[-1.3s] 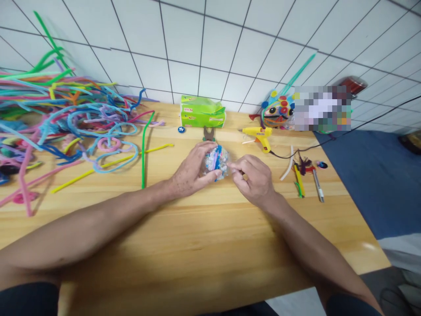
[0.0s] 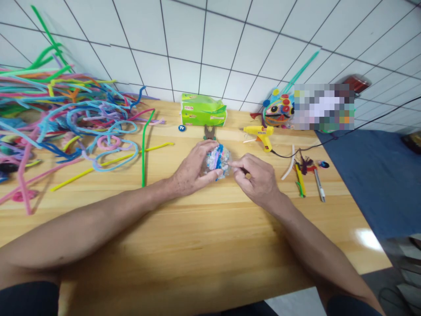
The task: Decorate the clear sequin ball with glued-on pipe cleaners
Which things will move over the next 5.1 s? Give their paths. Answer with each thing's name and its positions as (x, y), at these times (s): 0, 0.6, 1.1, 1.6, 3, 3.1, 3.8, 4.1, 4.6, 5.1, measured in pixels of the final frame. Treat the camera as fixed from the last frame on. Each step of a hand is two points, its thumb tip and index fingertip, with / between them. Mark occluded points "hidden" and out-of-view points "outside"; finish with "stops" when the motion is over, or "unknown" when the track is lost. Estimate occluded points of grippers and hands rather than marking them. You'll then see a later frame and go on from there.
small metal scissors: (241, 170) (241, 170) (239, 169) (239, 168) (238, 168) (238, 168) (238, 168) (238, 168) (233, 167) (233, 167)

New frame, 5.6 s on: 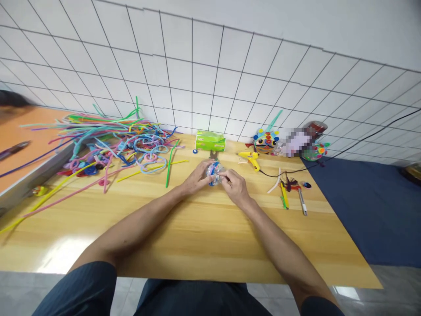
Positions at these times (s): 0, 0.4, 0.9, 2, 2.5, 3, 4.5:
small metal scissors: (225, 177) (223, 178) (224, 179) (224, 179) (225, 177) (225, 176) (238, 172)
right hand: (223, 177)/(217, 176) (222, 177)/(216, 176) (222, 178)/(216, 177) (222, 177)/(216, 177) (222, 178)/(217, 177) (222, 176)/(219, 176) (233, 173)/(232, 168)

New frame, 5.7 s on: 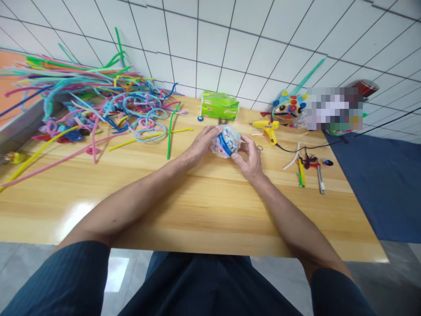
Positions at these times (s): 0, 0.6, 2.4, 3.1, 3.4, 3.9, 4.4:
left hand: (223, 127)/(223, 131) (227, 144)/(224, 130) (227, 147)/(225, 129) stops

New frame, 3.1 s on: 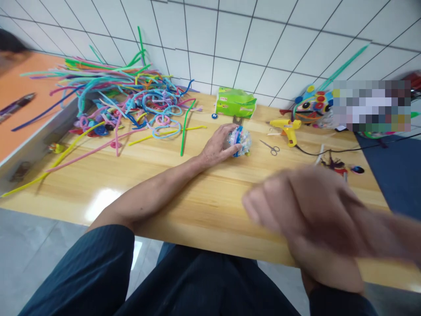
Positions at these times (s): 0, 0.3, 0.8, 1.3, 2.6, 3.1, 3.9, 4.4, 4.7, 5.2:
small metal scissors: (271, 147) (271, 147) (271, 147) (276, 143) (258, 148) stops
right hand: (311, 175)/(299, 208) (260, 135)/(261, 139) (242, 154)/(252, 137) (264, 142)/(264, 137) (255, 148)/(250, 148) stops

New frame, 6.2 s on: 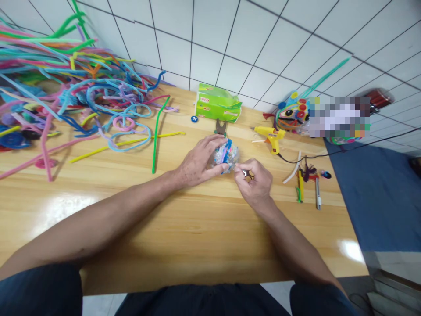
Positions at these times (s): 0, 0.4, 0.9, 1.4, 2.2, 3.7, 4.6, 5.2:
left hand: (227, 168)/(229, 142) (226, 167)/(229, 142) (226, 167)/(229, 142) (226, 167)/(229, 142) (226, 168)/(228, 141) (226, 177)/(225, 139) stops

